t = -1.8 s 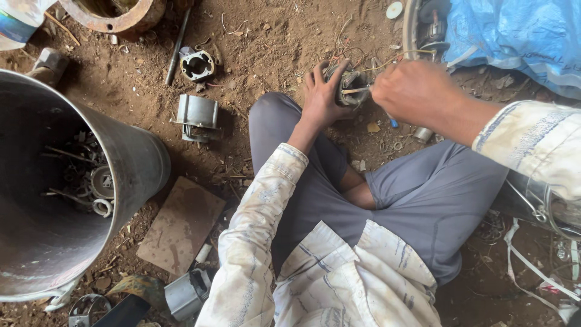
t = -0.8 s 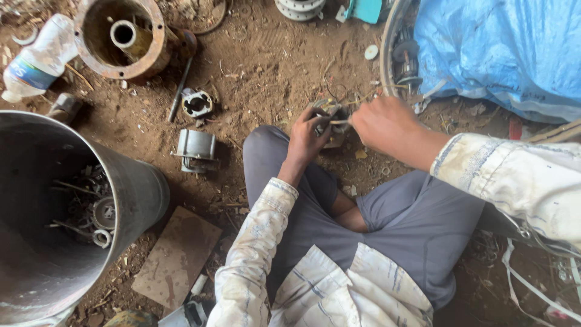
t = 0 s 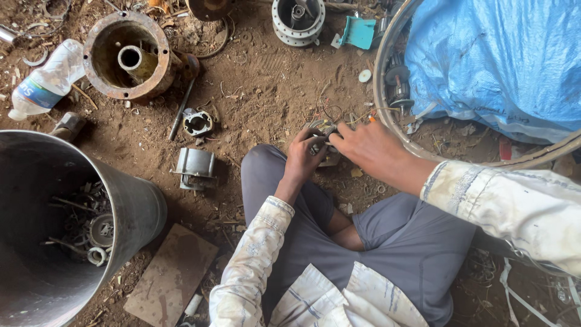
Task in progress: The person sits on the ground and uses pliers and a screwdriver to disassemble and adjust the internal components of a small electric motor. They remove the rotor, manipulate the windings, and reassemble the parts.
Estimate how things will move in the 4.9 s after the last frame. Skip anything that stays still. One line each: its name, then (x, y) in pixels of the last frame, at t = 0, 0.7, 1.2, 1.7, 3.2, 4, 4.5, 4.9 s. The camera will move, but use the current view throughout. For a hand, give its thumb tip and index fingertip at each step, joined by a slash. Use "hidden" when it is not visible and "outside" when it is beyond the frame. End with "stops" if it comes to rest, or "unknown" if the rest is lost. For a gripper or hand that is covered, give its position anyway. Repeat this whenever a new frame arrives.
screwdriver with dark green handle: (341, 141) (342, 140) (338, 142) (361, 147) (359, 192) (356, 194) stops
left hand: (324, 147)/(325, 137) (324, 147)/(324, 138) (324, 148)/(323, 137) (322, 150)/(321, 142) (328, 145)/(317, 147) (326, 144)/(321, 145) (333, 140)/(320, 139) (322, 146)/(325, 138)
right hand: (356, 155)/(349, 138) (349, 148)/(359, 142) (345, 143)/(356, 144) (371, 156)/(377, 147) (359, 206)/(364, 208) stops

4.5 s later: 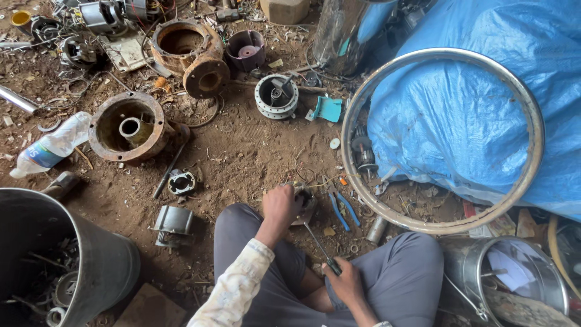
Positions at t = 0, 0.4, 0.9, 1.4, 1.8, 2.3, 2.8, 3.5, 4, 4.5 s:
screwdriver with dark green handle: (324, 252) (322, 253) (322, 257) (322, 264) (321, 263) (321, 265) (314, 269) (349, 243) (339, 226) (338, 226)
small dark motor piece with metal tip: hidden hidden hidden (292, 254) (145, 266) (218, 250) hidden hidden hidden hidden
left hand: (302, 199)/(290, 197) (292, 204)/(295, 197) (309, 203)/(303, 193) (296, 256)/(299, 249) (154, 267)/(156, 263) (218, 253)/(221, 250) outside/(536, 325) (308, 220)/(291, 187) (311, 219)/(297, 192) (310, 214)/(289, 189)
right hand: (325, 265)/(334, 269) (324, 266)/(330, 269) (322, 268)/(328, 270) (321, 277)/(328, 278) (324, 277)/(331, 274) (323, 281)/(330, 279) (316, 283)/(322, 283) (350, 254)/(359, 253) (342, 234)/(349, 232) (342, 232)/(349, 229)

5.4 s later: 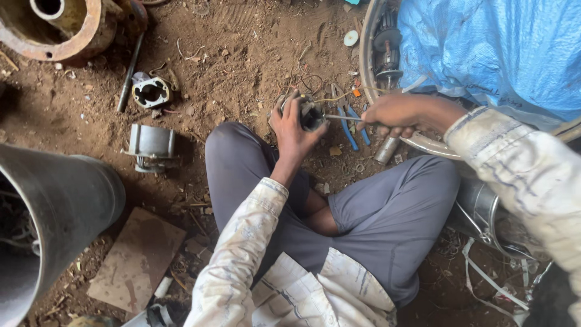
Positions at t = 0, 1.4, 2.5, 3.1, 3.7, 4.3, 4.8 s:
screwdriver with dark green handle: (357, 119) (361, 118) (355, 126) (354, 123) (363, 123) stops
small electric motor with loose wires: (306, 114) (305, 117) (296, 121) stops
left hand: (323, 127)/(300, 99) (323, 128)/(304, 102) (326, 128)/(326, 121) stops
right hand: (367, 119)/(363, 129) (370, 115)/(369, 134) (361, 127)/(361, 129) (371, 132)/(370, 122) (371, 133)/(370, 121) (371, 132)/(371, 127) (370, 124)/(371, 138)

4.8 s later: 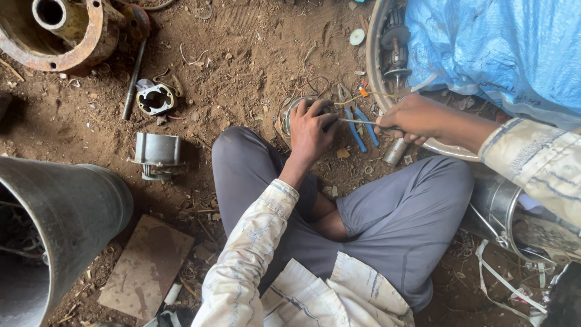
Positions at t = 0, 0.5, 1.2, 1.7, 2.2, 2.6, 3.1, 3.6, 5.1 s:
screwdriver with dark green handle: (374, 124) (368, 125) (360, 120) (375, 113) (366, 111) (378, 112) (379, 115) (400, 130) (373, 137)
right hand: (381, 122)/(382, 136) (376, 124)/(369, 135) (380, 130)/(376, 115) (381, 116)/(378, 130) (397, 113)/(369, 101) (384, 112)/(381, 114) (387, 120)/(376, 107) (408, 138)/(407, 125) (378, 138)/(384, 141)

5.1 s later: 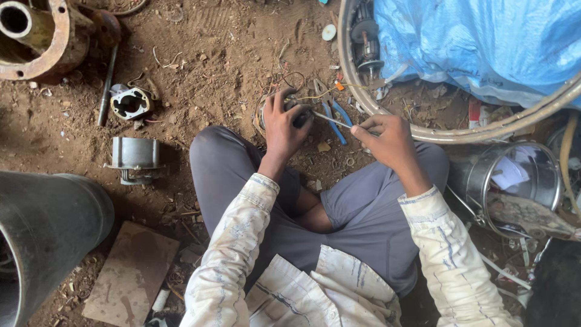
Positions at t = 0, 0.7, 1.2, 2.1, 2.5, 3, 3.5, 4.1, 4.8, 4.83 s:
screwdriver with dark green handle: (350, 127) (349, 125) (348, 114) (342, 110) (339, 108) (345, 112) (342, 104) (357, 110) (349, 110) (350, 111)
right hand: (354, 128)/(360, 131) (353, 129)/(362, 127) (352, 120)/(359, 104) (350, 109)/(347, 122) (369, 119)/(356, 104) (349, 110)/(349, 116) (374, 116)/(359, 100) (355, 104)/(359, 121) (357, 120)/(348, 96) (357, 121)/(351, 97)

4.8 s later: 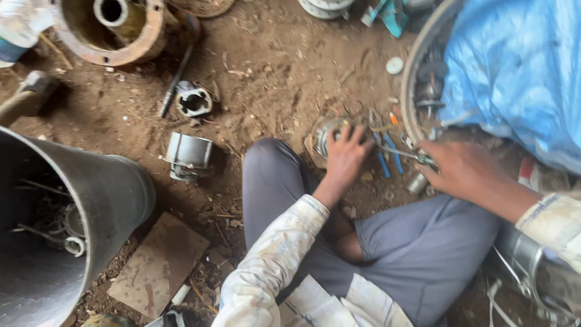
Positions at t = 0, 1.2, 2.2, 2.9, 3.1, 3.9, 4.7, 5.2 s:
screwdriver with dark green handle: (414, 157) (412, 160) (410, 153) (397, 152) (395, 156) (401, 151) (397, 151) (391, 153)
right hand: (419, 169)/(418, 144) (417, 170)/(425, 161) (420, 150)/(421, 158) (420, 166)/(416, 146) (420, 171)/(407, 152) (405, 156)/(407, 161) (404, 150)/(398, 157) (424, 162)/(404, 143)

